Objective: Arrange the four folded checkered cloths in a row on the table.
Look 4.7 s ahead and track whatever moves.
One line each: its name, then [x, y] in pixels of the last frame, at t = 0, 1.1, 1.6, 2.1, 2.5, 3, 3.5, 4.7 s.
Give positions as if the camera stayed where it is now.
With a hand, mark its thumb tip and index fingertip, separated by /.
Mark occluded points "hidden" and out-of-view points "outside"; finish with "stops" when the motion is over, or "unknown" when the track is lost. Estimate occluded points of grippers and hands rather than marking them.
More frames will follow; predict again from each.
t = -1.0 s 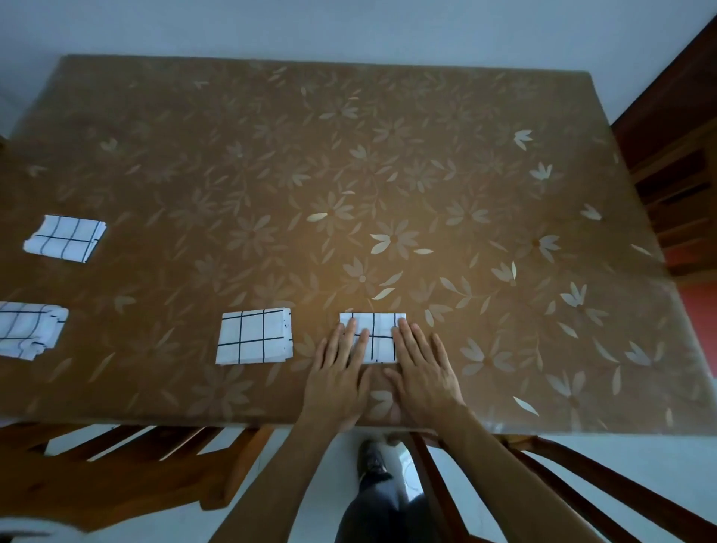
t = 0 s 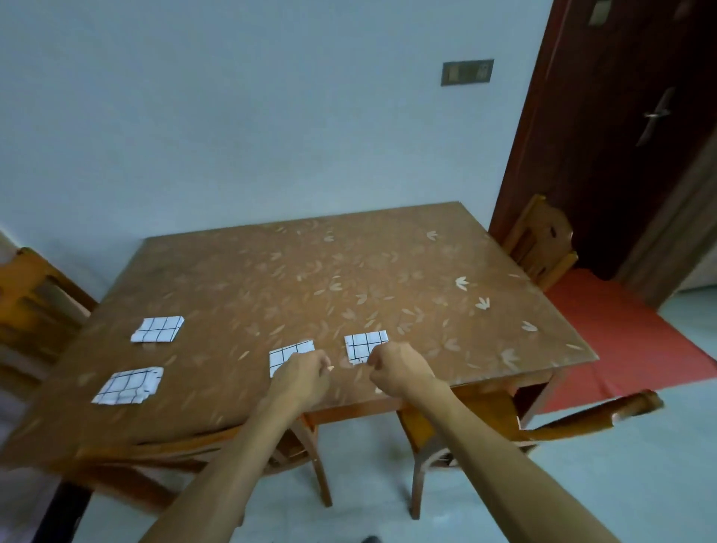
folded white checkered cloth: [158, 329] [158, 329] [158, 329] [161, 333] [197, 355] [217, 384] [232, 381] [232, 381]
folded white checkered cloth with uneven edges: [129, 386] [129, 386] [129, 386] [129, 386] [129, 386] [129, 386] [136, 390] [176, 384]
left hand: [321, 366]/[330, 365] [11, 443]/[31, 437] [109, 354]/[117, 352] [156, 338]/[158, 337] [171, 361]/[184, 350] [194, 373]/[205, 361] [117, 397]/[120, 389] [174, 384]/[172, 373]
right hand: [380, 366]/[370, 362] [114, 399]/[122, 402] [153, 334]/[154, 341] [171, 321]/[180, 316] [186, 355]/[189, 366] [218, 376]/[219, 364] [141, 390]/[146, 379] [258, 357]/[257, 347]

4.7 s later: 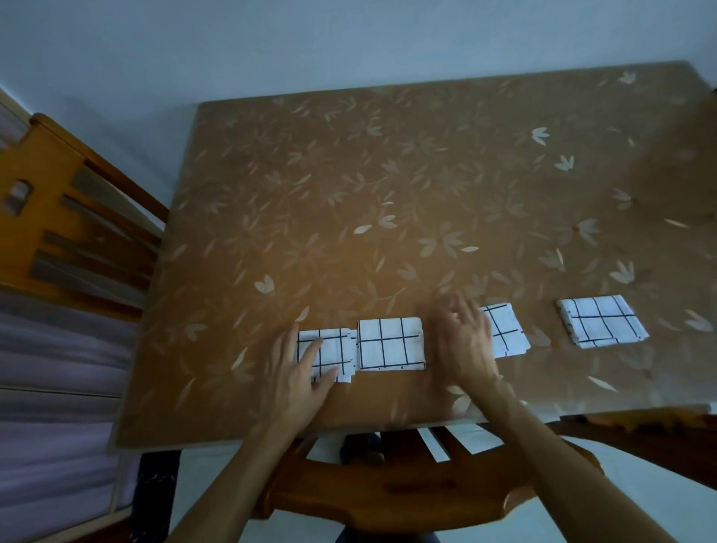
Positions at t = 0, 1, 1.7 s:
folded white checkered cloth: [501, 330] [468, 340] [475, 339]
folded white checkered cloth: [603, 321] [603, 321] [561, 329]
left hand: [335, 366]/[319, 340] [403, 371]/[405, 347] [487, 354]/[494, 336]
right hand: [445, 330]/[435, 311] [471, 326]/[490, 306] [551, 329]/[568, 308]

